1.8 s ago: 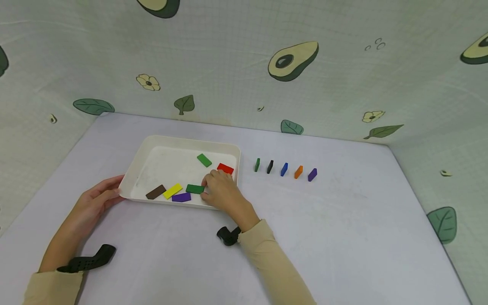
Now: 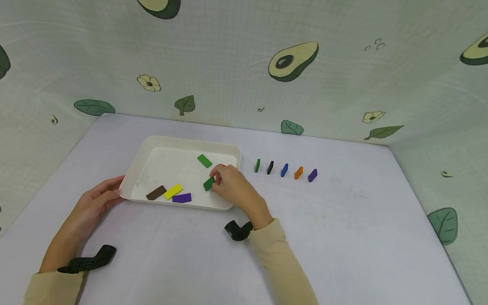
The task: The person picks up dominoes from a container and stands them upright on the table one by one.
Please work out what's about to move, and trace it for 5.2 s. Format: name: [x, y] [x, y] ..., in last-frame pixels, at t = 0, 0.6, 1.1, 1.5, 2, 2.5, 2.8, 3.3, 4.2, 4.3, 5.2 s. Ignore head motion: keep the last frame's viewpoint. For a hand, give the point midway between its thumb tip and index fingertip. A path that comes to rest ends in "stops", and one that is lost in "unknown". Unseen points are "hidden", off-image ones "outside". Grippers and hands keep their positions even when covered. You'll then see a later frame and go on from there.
dark green domino: [209, 183] [225, 173] [235, 167] [251, 159] [282, 153] [313, 155] [325, 158] [332, 170] [326, 178] stops
right hand: [213, 183] [230, 173] [242, 166] [259, 158] [292, 153] [325, 156] [336, 158] [344, 169] [335, 175] stops

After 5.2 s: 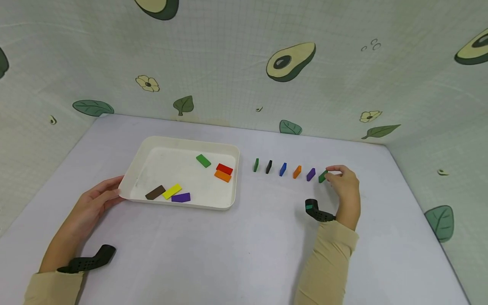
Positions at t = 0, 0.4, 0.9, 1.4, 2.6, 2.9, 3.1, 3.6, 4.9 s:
right hand: [332, 173] [332, 172] [332, 169] [324, 154] [223, 172] [206, 183] [200, 188] [192, 197] [188, 200]

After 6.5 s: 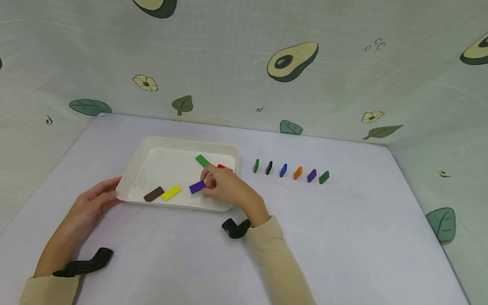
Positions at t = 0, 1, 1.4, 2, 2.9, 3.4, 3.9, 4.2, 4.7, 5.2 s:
purple domino: [197, 187] [246, 168] [256, 170] [260, 179] [255, 183] stops
right hand: [202, 188] [252, 169] [260, 170] [264, 178] [258, 183] [257, 183] [257, 184] [257, 183] [257, 184] [258, 179]

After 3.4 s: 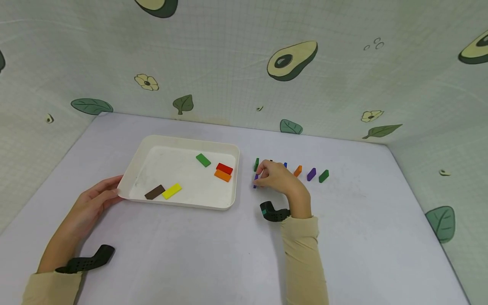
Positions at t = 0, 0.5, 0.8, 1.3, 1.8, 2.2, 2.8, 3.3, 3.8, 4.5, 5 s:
right hand: [257, 181] [257, 182] [257, 182] [257, 182] [258, 177] [251, 168] [210, 177] [193, 185] [180, 192] [176, 191] [177, 194]

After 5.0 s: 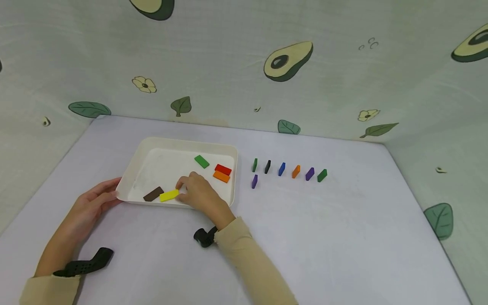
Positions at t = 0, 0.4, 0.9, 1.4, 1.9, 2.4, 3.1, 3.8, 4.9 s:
yellow domino: [169, 195] [170, 196] [177, 192] [180, 189] [186, 181] [204, 174] [235, 167] [268, 162] [271, 180]
right hand: [176, 196] [176, 199] [182, 193] [183, 189] [191, 179] [212, 173] [244, 168] [278, 163] [277, 180]

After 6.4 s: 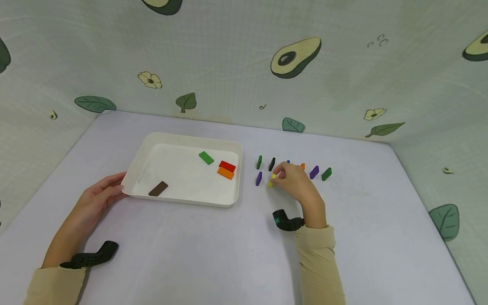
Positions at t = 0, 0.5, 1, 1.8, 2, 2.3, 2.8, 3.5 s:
right hand: [275, 179] [276, 179] [270, 174] [223, 184] [221, 186] [219, 186] [214, 177] [207, 175]

